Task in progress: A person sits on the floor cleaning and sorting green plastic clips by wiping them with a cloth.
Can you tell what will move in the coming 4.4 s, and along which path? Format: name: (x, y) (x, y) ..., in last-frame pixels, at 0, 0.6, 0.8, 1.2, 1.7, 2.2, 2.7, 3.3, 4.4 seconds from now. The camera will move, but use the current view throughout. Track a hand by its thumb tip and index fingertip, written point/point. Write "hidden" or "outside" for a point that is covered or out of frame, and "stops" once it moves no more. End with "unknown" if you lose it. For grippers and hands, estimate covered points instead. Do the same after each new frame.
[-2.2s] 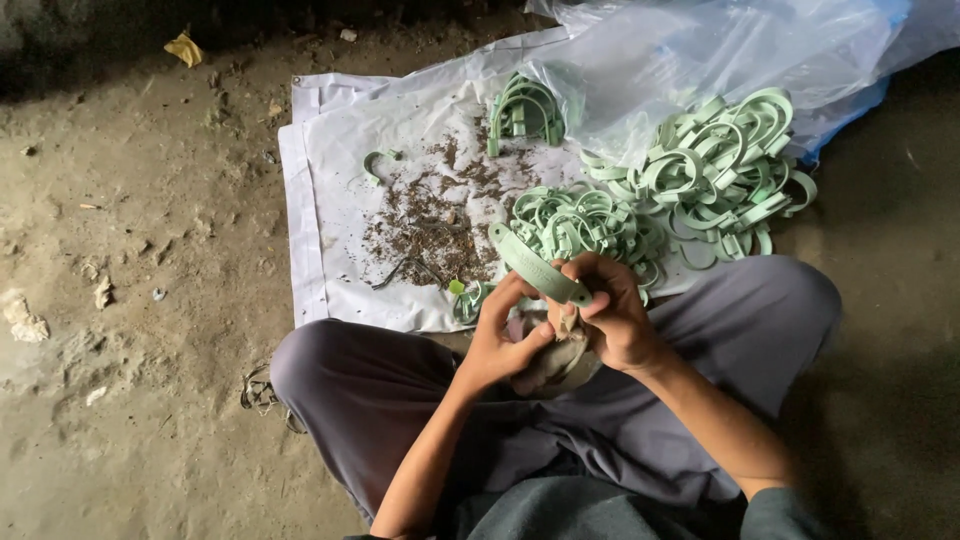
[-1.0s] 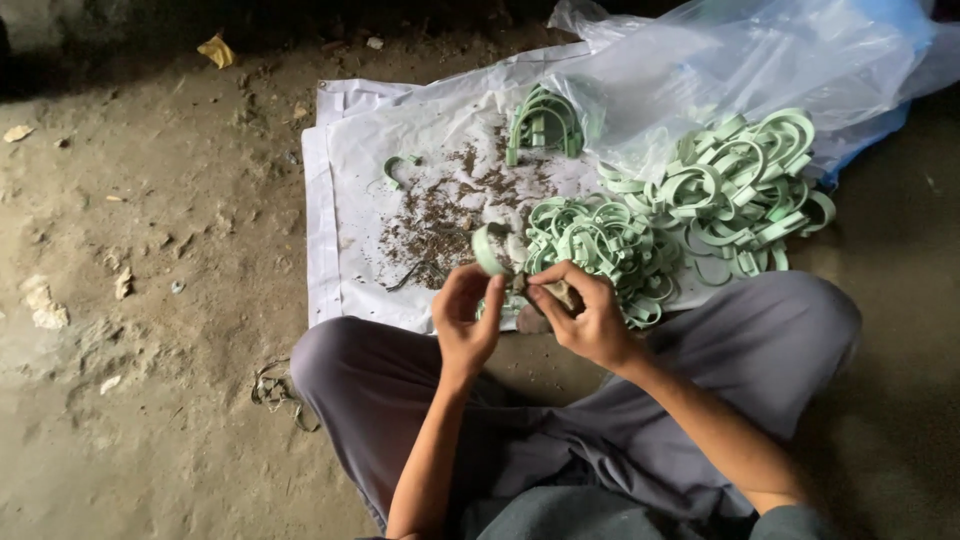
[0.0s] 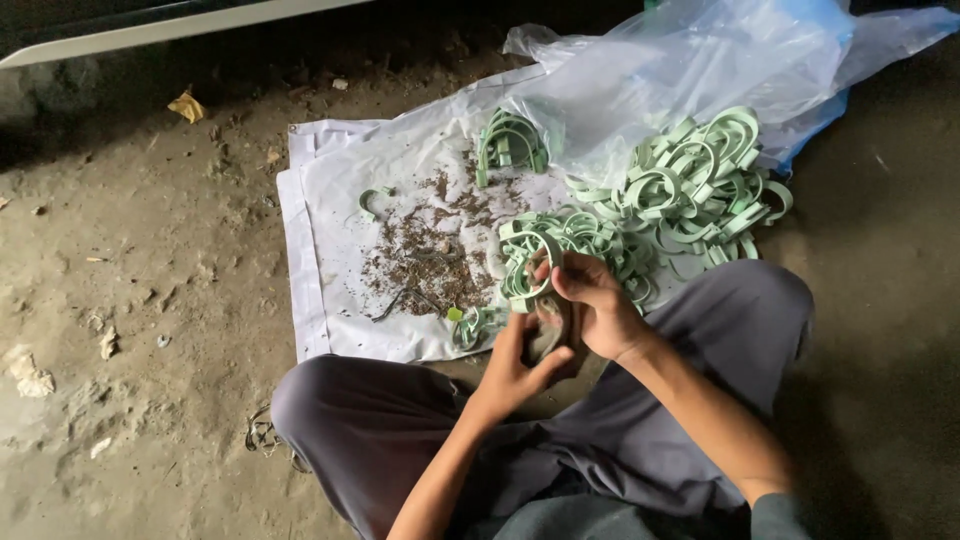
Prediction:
green plastic clip: (540, 262) (612, 252) (615, 275) (594, 305) hidden hidden hidden hidden hidden
brown wiping cloth: (549, 333) (549, 337) (542, 335) (516, 310) (390, 289) (420, 264) (528, 262) (585, 263) (500, 224)
green plastic clip: (369, 199) (369, 199) (369, 199) (369, 199) (369, 199) (369, 199) (369, 199) (369, 199) (406, 161)
left hand: (567, 353)/(544, 321) (549, 358)/(533, 356) (548, 357)/(530, 355) (508, 337)/(494, 329) (403, 308)/(393, 320) (444, 306)/(432, 295) (400, 311)/(397, 305) (386, 220)/(364, 222) (424, 218)/(414, 222)
right hand: (552, 266)/(539, 274) (625, 260)/(612, 238) (638, 291)/(620, 255) (610, 330)/(592, 289) (583, 259)/(590, 251) (516, 267)/(504, 237) (544, 260)/(520, 210) (610, 243)/(603, 221) (508, 233)/(508, 191)

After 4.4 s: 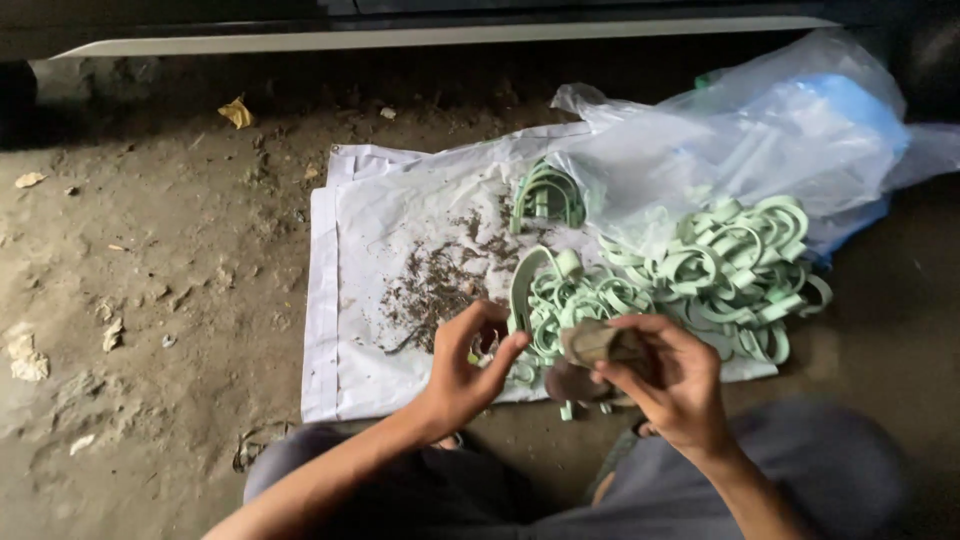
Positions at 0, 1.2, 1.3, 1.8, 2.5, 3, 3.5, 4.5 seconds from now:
brown wiping cloth: (597, 357) (607, 443) (600, 449) (598, 444) (599, 437) (594, 451) (603, 465) (603, 443)
green plastic clip: (526, 279) (581, 370) (583, 371) (577, 385) (590, 381) (582, 393) (574, 401) (587, 390)
left hand: (529, 335)/(514, 332) (574, 415)/(567, 408) (572, 413)/(569, 407) (564, 428)/(566, 413) (598, 464)/(582, 414) (564, 419)/(581, 419) (557, 426)/(578, 425) (590, 438)/(574, 409)
right hand: (603, 369)/(612, 328) (578, 410)/(578, 404) (578, 411)/(577, 405) (584, 406)/(581, 403) (595, 386)/(598, 383) (583, 397)/(583, 388) (579, 403)/(574, 396) (590, 395)/(584, 392)

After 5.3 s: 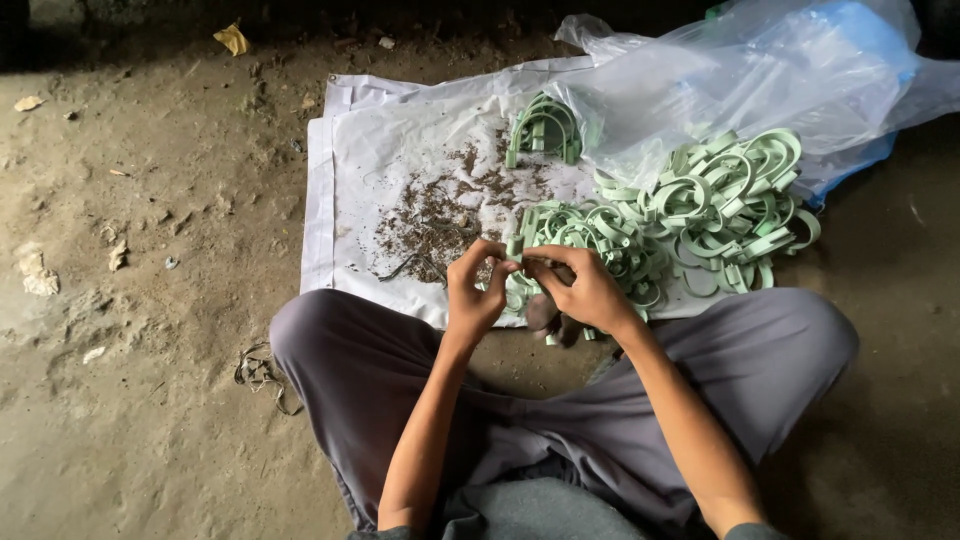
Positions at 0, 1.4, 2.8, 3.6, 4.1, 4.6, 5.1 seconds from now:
brown wiping cloth: (552, 303) (575, 284) (561, 298) (571, 288) (567, 301) (571, 297) (581, 302)
green plastic clip: (516, 249) (489, 244) (528, 241) (529, 240) (531, 228) (548, 256) (556, 268)
left hand: (516, 258)/(508, 262) (491, 247)/(496, 249) (541, 274)/(532, 258) (548, 280)/(545, 275) (546, 275)/(545, 267) (565, 288)/(554, 271) (551, 284)/(547, 290)
right hand: (533, 261)/(516, 254) (539, 276)/(528, 255) (549, 264)/(545, 249) (558, 254)/(546, 250) (550, 251)/(544, 249) (556, 252)/(555, 246) (564, 257)/(560, 254)

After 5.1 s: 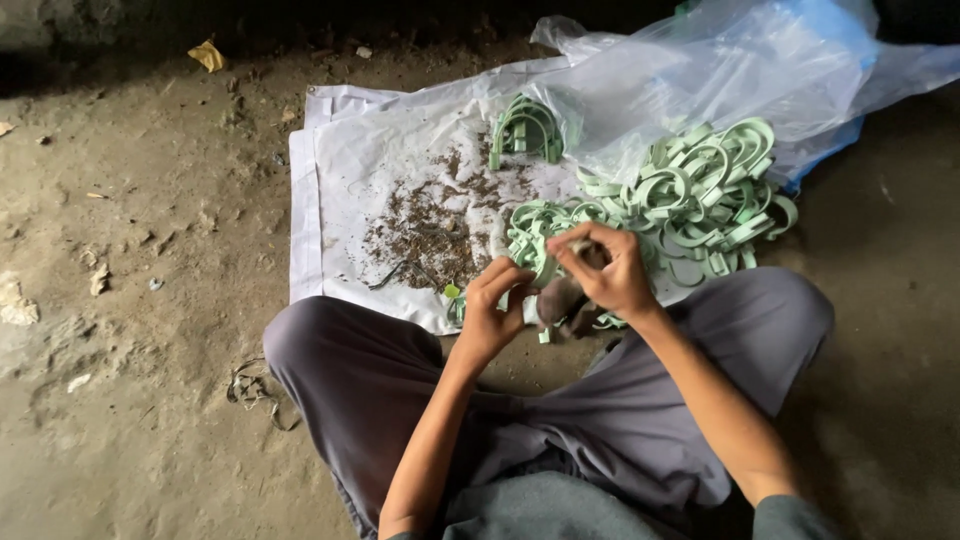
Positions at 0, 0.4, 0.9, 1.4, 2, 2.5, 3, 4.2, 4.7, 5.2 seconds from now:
brown wiping cloth: (570, 294) (562, 293) (566, 298) (565, 290) (592, 269) (598, 274) (604, 271) (572, 304) (600, 263) (579, 295)
green plastic clip: (543, 262) (541, 260) (539, 266) (540, 263) (538, 258) (516, 274) (547, 268) (549, 270) (562, 266) (557, 262)
left hand: (539, 279)/(536, 285) (528, 278)/(538, 291) (544, 280)/(543, 280) (539, 280)/(533, 287) (533, 278)/(539, 289) (503, 269)/(512, 282) (546, 289)/(542, 294) (533, 294)/(549, 302) (537, 290)/(546, 294) (561, 296)/(563, 321)
right hand: (550, 251)/(546, 248) (548, 243)/(550, 243) (542, 254)/(541, 248) (549, 249)/(541, 248) (576, 232)/(574, 235) (595, 220)/(591, 220) (593, 221)/(586, 220) (562, 272)/(561, 265) (584, 233)/(574, 233) (580, 242)/(563, 244)

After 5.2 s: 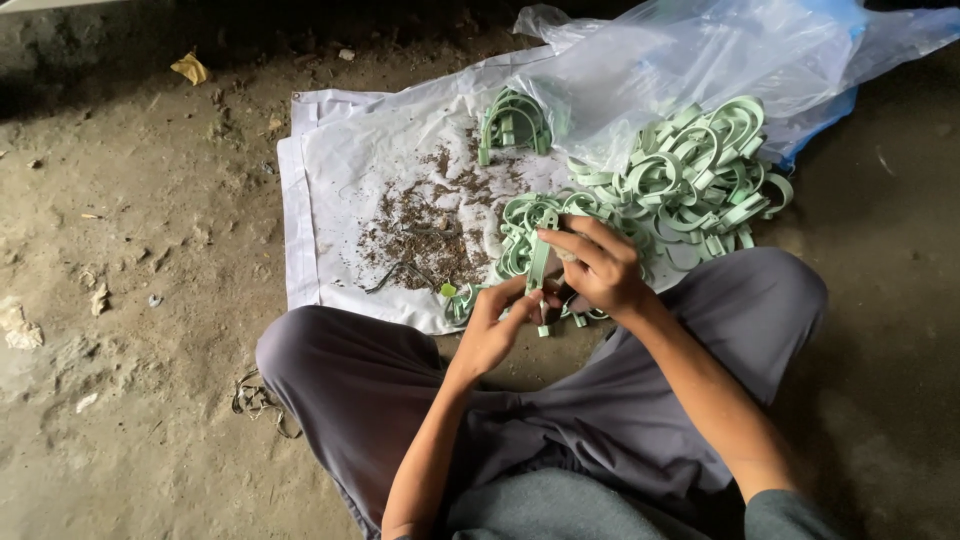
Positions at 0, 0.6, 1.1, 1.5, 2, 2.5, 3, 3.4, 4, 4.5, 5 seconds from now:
brown wiping cloth: (566, 288) (563, 278) (562, 302) (556, 294) (547, 286) (546, 315) (551, 297) (559, 278) (565, 296) (588, 291) (570, 289)
green plastic clip: (540, 256) (514, 241) (530, 251) (522, 252) (525, 249) (525, 250) (519, 260) (517, 262) (525, 265) (497, 292) (526, 273)
left hand: (546, 291)/(550, 316) (522, 276)/(533, 294) (532, 287)/(528, 299) (526, 271)/(527, 298) (517, 278)/(524, 297) (522, 280)/(524, 297) (535, 300)/(507, 254) (511, 280)/(529, 289) (508, 284)/(529, 291) (492, 283)/(494, 275) (486, 282)/(497, 248)
right hand: (563, 234)/(545, 238) (548, 241)/(540, 240) (527, 255)/(527, 248) (525, 256)/(516, 254) (526, 252)/(516, 248) (539, 246)/(528, 241) (528, 239)/(517, 233) (539, 252)/(522, 241) (547, 257)/(534, 242) (561, 233)/(543, 224) (546, 245)/(544, 237)

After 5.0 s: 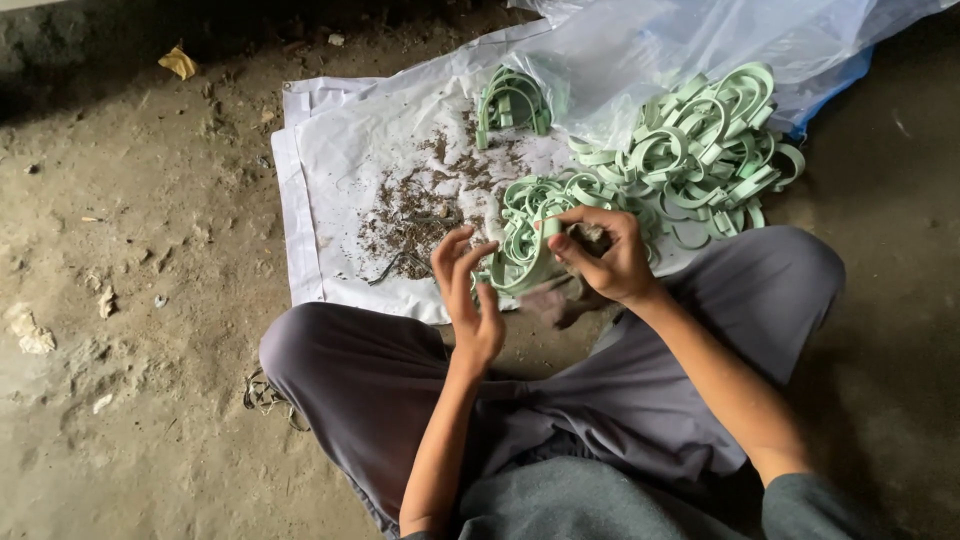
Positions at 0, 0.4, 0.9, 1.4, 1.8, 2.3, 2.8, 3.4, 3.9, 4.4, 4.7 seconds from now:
brown wiping cloth: (574, 282) (582, 269) (566, 276) (550, 288) (579, 285) (579, 263) (554, 270) (552, 259) (557, 294) (564, 259) (555, 285)
green plastic clip: (528, 267) (524, 247) (526, 260) (526, 254) (512, 251) (529, 252) (497, 235) (518, 254) (536, 251) (512, 237) (520, 249)
left hand: (487, 278)/(496, 243) (518, 278)/(533, 280) (521, 275)/(525, 280) (516, 272)/(522, 284) (494, 270)/(519, 289) (525, 279)/(524, 292) (500, 266)/(507, 277) (504, 267)/(525, 249) (531, 286)/(539, 279) (519, 265)/(524, 267) (532, 282)/(530, 280)
right hand: (547, 237)/(546, 228) (568, 220)/(568, 191) (542, 244)/(536, 236) (544, 254)/(540, 257) (569, 223)/(570, 220) (576, 222)/(572, 221) (545, 259)/(523, 252) (540, 254)/(510, 232) (546, 229)/(524, 222) (553, 254)/(548, 245) (551, 241)/(543, 244)

